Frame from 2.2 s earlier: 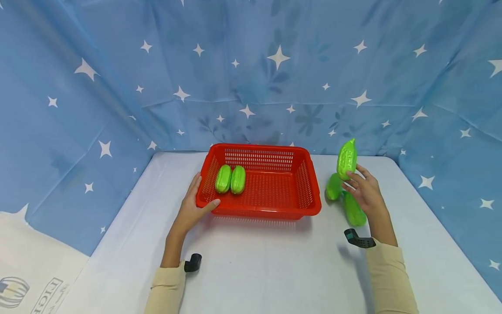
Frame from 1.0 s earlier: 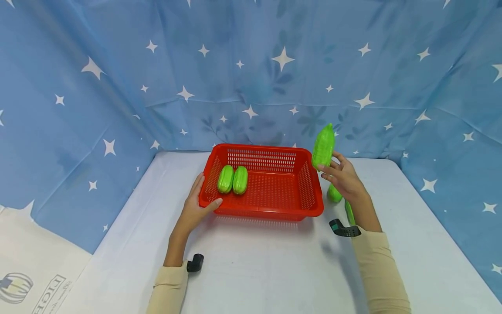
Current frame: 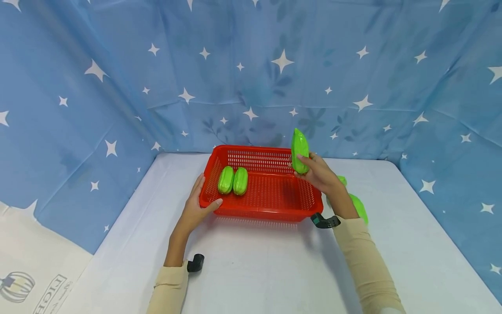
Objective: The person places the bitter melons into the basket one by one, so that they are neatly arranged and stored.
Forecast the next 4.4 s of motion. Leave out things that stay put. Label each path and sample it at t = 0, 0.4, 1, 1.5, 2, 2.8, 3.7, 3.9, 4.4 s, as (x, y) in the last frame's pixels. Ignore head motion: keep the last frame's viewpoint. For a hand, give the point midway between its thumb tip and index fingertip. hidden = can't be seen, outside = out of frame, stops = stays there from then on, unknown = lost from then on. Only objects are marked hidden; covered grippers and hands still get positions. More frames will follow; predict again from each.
green bitter melon: (300, 152) (291, 160) (274, 162) (264, 174) (262, 179) (259, 181) (255, 182) stops
right hand: (301, 153) (294, 158) (277, 162) (265, 173) (263, 178) (260, 179) stops

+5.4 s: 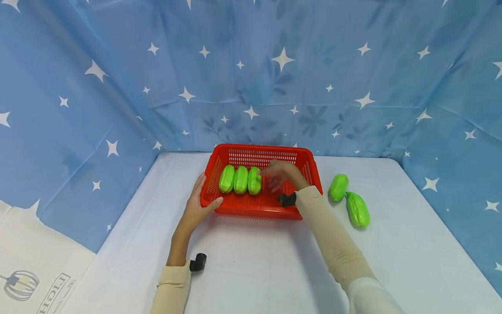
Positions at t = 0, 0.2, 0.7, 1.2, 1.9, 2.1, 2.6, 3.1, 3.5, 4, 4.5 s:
green bitter melon: (358, 209) (358, 209) (358, 209) (358, 209) (358, 209) (356, 209) (358, 209) (365, 203) (363, 192) (356, 184) (347, 174)
right hand: (266, 174) (267, 173) (284, 164) (352, 168) (360, 202) (362, 202) (367, 206) (373, 204) (370, 192) (361, 180) (355, 167)

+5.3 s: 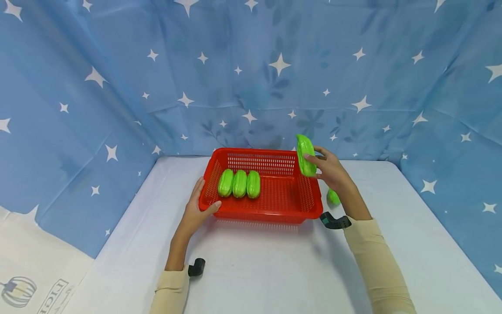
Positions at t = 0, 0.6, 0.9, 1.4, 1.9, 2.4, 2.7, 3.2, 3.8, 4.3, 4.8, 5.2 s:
green bitter melon: (306, 156) (287, 159) (279, 167) (275, 176) (272, 182) (267, 184) stops
right hand: (312, 150) (292, 153) (282, 163) (279, 168) (273, 174) (269, 177) (269, 182) (268, 181) (270, 180) (269, 181) (272, 182) (273, 180)

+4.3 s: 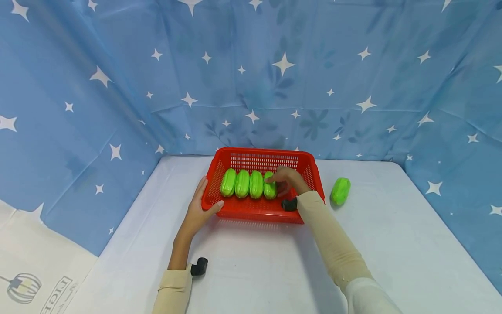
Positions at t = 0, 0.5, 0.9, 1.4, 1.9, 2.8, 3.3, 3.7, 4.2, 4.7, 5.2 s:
green bitter melon: (340, 191) (340, 191) (340, 191) (340, 191) (340, 191) (340, 191) (339, 192) (339, 191) (349, 182) (356, 173) (360, 166)
right hand: (272, 181) (275, 182) (276, 181) (283, 160) (330, 146) (346, 184) (347, 189) (355, 192) (359, 190) (356, 180) (362, 165)

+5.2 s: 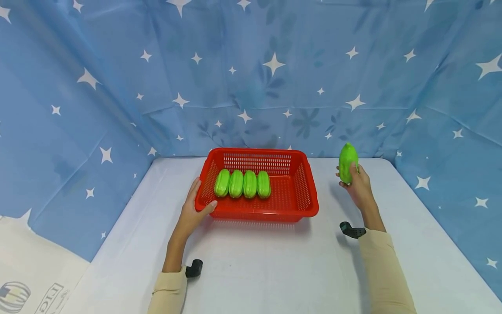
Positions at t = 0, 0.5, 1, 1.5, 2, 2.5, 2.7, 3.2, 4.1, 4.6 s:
green bitter melon: (348, 163) (341, 154) (324, 149) (298, 158) (285, 168) (280, 180) (279, 183) stops
right hand: (352, 162) (349, 154) (334, 149) (305, 155) (288, 168) (284, 175) (281, 178) stops

